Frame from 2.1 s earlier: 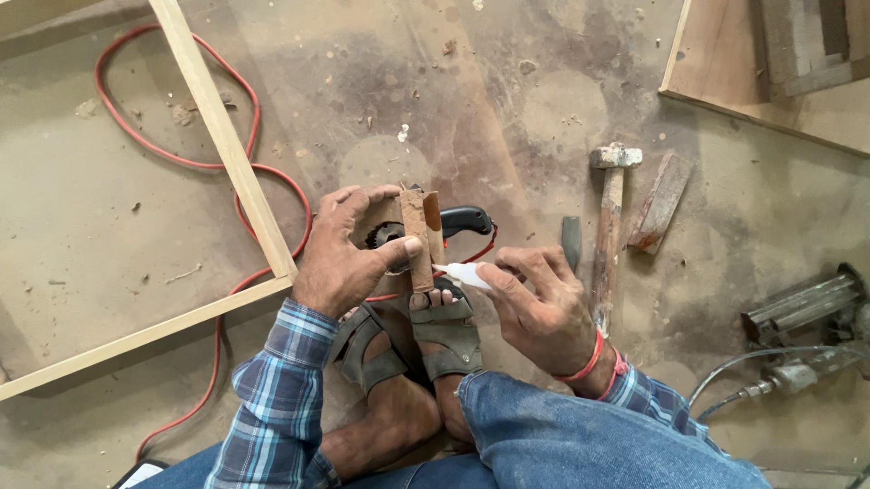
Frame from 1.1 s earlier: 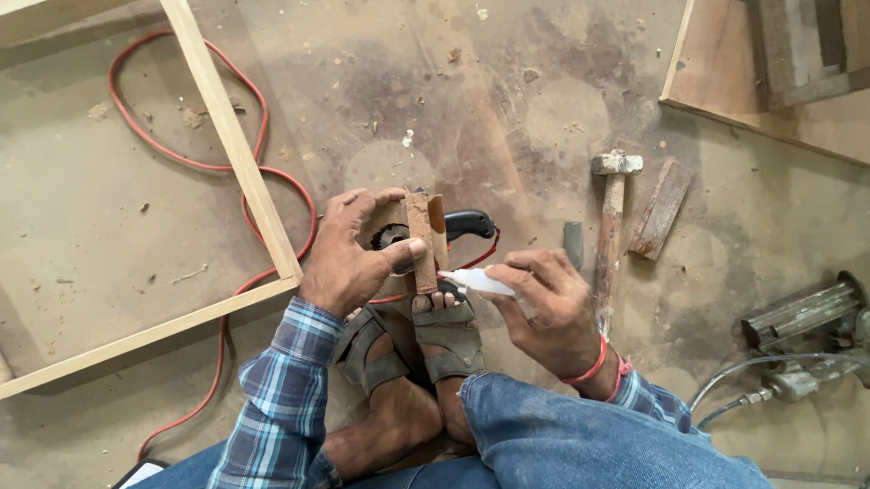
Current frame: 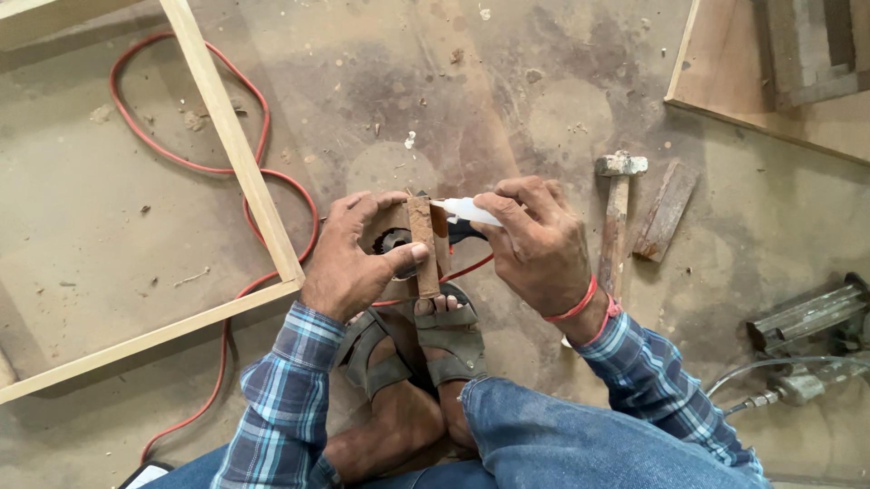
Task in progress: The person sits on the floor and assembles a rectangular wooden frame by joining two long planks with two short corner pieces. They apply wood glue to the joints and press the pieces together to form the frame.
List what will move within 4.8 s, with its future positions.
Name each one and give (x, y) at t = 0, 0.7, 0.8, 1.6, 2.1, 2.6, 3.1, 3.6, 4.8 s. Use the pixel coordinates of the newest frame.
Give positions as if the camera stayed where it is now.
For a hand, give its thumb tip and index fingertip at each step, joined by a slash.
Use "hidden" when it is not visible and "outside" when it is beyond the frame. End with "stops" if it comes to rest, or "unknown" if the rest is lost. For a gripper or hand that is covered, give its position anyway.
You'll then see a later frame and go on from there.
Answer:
small white glue bottle: (472, 211) (478, 218) (483, 215) (504, 205) (526, 205) (497, 211) (470, 215) (524, 226) (442, 297)
electric router with wooden base and fence: (411, 243) (409, 242) (409, 242) (423, 242) (440, 248) (443, 252) (443, 253) (438, 247) (438, 243)
left hand: (423, 254)/(402, 199) (422, 254)/(401, 199) (422, 254)/(400, 199) (444, 250)/(382, 194) (470, 271)/(424, 218) (473, 276)/(431, 221) (474, 279)/(432, 222) (461, 263)/(414, 210) (467, 261)/(415, 206)
right hand: (483, 222)/(482, 195) (481, 231)/(488, 204) (486, 230)/(494, 201) (514, 222)/(519, 190) (542, 221)/(535, 189) (519, 224)/(498, 197) (496, 225)/(466, 205) (550, 238)/(529, 216) (493, 296)/(448, 282)

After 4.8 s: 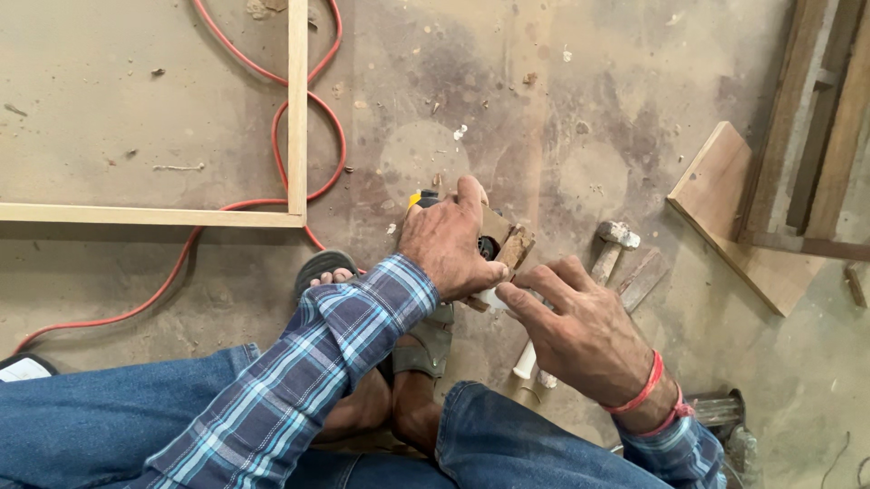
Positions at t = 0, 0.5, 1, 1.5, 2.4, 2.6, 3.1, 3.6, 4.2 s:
small white glue bottle: (496, 297) (507, 293) (501, 300) (565, 297) (697, 363) (686, 338) (665, 326) stops
electric router with wooden base and fence: (483, 246) (484, 246) (483, 246) (466, 238) (420, 229) (428, 227) (443, 227) (434, 223) (434, 223)
left hand: (501, 273)/(473, 203) (505, 271)/(476, 201) (501, 269)/(475, 201) (483, 251)/(448, 183) (464, 246)/(424, 176) (474, 247)/(440, 176) (480, 242)/(450, 165) (472, 224)/(433, 147) (389, 321)/(382, 340)
right hand: (530, 314)/(501, 286) (530, 312)/(512, 280) (535, 312)/(500, 286) (571, 311)/(573, 279) (701, 342)/(710, 348) (695, 320)/(704, 324) (665, 331)/(707, 353) (536, 320)/(539, 318) (424, 341)/(428, 338)

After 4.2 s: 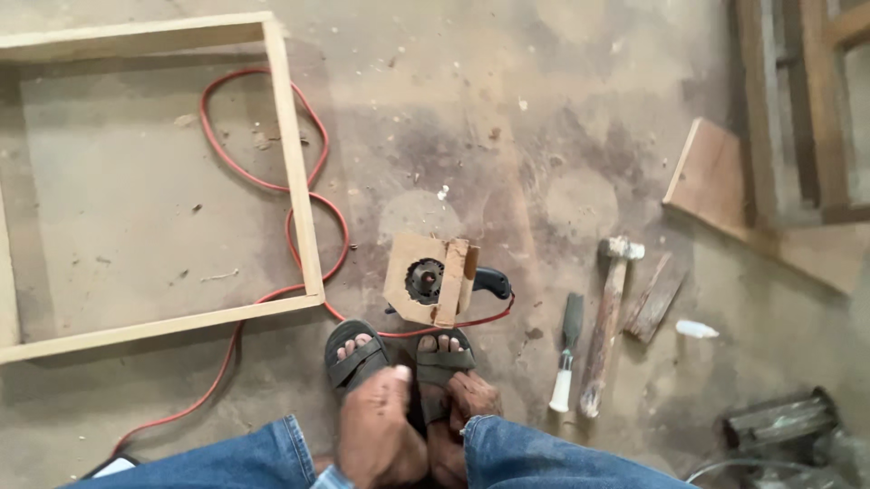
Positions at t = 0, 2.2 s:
left hand: (400, 375)/(399, 394) (421, 398)/(411, 385)
right hand: (440, 389)/(442, 385) (420, 381)/(421, 362)

